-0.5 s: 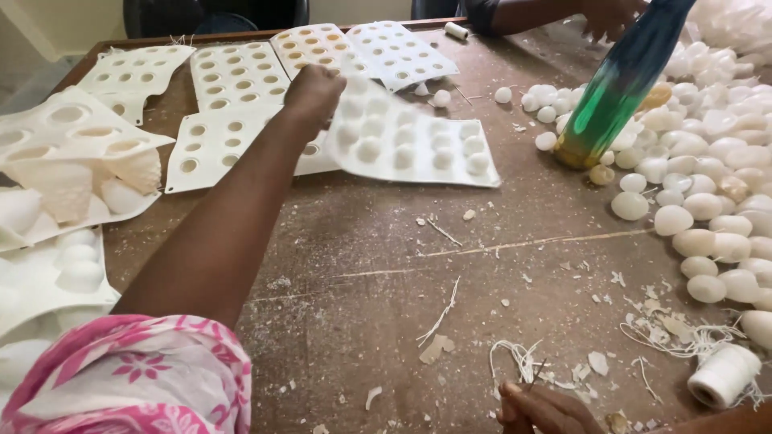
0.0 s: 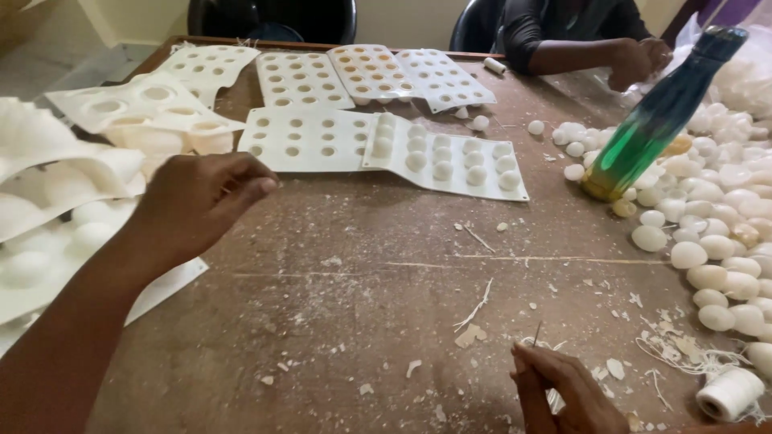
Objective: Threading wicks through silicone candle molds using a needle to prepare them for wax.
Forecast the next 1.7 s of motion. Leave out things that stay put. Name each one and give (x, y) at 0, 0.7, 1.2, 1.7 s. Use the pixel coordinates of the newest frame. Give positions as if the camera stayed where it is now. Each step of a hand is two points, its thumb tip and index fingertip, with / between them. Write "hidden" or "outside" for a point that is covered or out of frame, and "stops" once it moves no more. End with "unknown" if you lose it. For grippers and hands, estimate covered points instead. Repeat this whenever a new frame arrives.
white silicone mold with ridged peaks: (42, 142) outside outside (196, 190)
thin metal needle: (536, 335) (541, 294) (527, 303) (531, 336)
left hand: (270, 192)/(263, 194) outside outside (81, 212)/(54, 178)
right hand: (517, 365)/(522, 343) (528, 316)/(526, 308) (510, 332)/(514, 320) (514, 360)/(519, 357)

